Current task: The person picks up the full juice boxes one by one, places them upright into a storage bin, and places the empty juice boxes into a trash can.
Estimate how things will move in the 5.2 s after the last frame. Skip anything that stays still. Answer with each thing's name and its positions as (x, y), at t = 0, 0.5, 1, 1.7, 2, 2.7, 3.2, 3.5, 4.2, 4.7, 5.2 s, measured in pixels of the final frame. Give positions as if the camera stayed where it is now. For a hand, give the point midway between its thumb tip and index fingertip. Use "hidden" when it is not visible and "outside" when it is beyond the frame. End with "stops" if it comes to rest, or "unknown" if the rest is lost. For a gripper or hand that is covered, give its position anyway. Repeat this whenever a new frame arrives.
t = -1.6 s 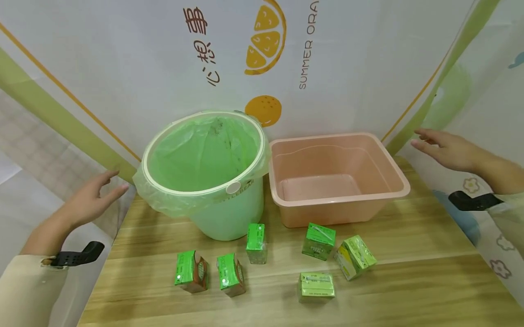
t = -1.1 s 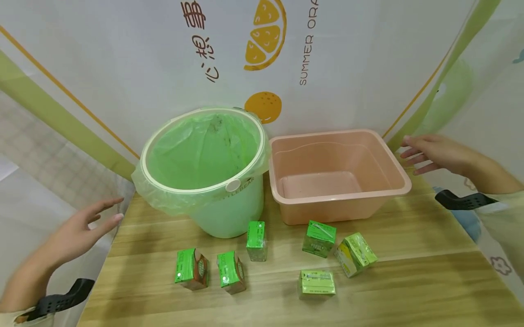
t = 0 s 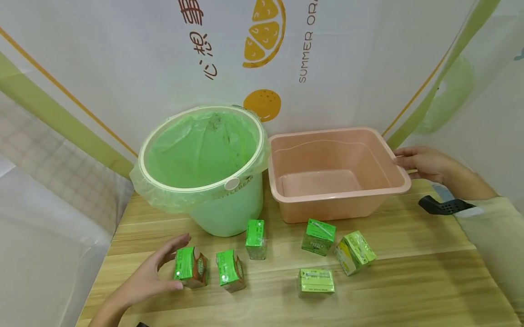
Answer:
red and green juice box: (191, 268) (190, 267) (188, 270) (189, 270) (189, 268) (179, 261) (183, 256) (198, 251) (268, 224) (308, 189) (325, 158)
left hand: (181, 261) (188, 263) (186, 272) (189, 274) (189, 271) (180, 262) (185, 259) (205, 254) (278, 225) (314, 186) (336, 150)

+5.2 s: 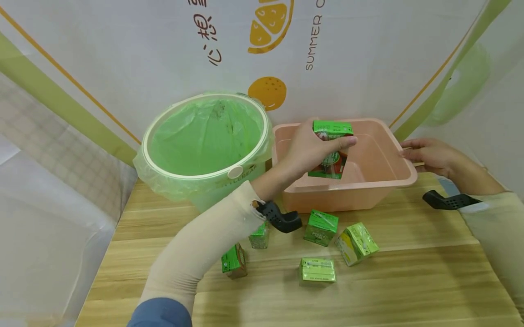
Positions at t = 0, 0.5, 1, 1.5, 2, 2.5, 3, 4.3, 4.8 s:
red and green juice box: (331, 149) (335, 126) (338, 132) (339, 147) (335, 152) (340, 154) hidden (336, 161) (336, 161)
left hand: (343, 140) (342, 110) (343, 118) (345, 136) (338, 147) (343, 147) unknown

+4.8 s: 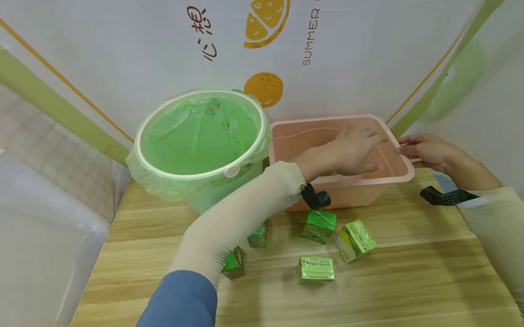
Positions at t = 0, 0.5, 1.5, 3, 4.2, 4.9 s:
red and green juice box: (233, 263) (233, 263) (233, 263) (226, 262) (224, 259) (229, 250)
left hand: (383, 153) (359, 190) (243, 245) (228, 265) (228, 264) (235, 251)

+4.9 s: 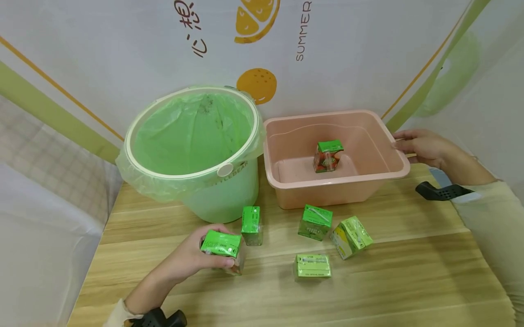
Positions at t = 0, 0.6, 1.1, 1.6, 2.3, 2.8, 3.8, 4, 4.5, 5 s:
red and green juice box: (224, 252) (237, 235) (268, 214) (298, 180) (323, 136) (330, 116) (312, 127) (308, 134) (304, 147) (305, 153)
left hand: (231, 252) (248, 235) (280, 211) (309, 174) (335, 122) (340, 104) (319, 116) (313, 125) (305, 141) (303, 150)

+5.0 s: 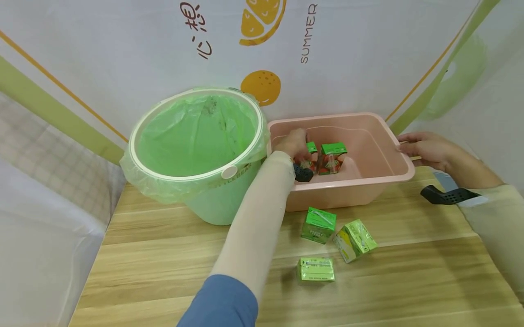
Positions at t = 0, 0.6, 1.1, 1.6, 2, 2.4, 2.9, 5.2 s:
red and green juice box: (309, 155) (310, 160) (304, 167) stops
green juice box: (252, 235) (252, 235) (252, 235) (252, 235) (252, 235) (252, 235) (252, 235) (264, 227)
left hand: (307, 152) (311, 155) (334, 143) (331, 172) (304, 202) (271, 216) (249, 224) (270, 222)

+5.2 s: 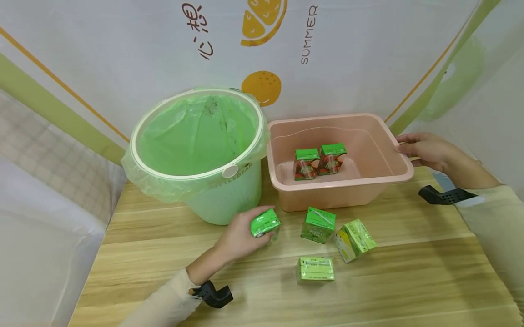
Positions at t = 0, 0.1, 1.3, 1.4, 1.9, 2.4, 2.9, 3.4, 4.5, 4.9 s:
green juice box: (265, 225) (267, 225) (338, 168) (342, 158) (345, 132) (343, 143) (332, 160) (327, 166) (326, 171) (327, 174)
left hand: (270, 221) (273, 221) (348, 156) (353, 145) (357, 118) (352, 134) (337, 157) (333, 162) (323, 172) (320, 174)

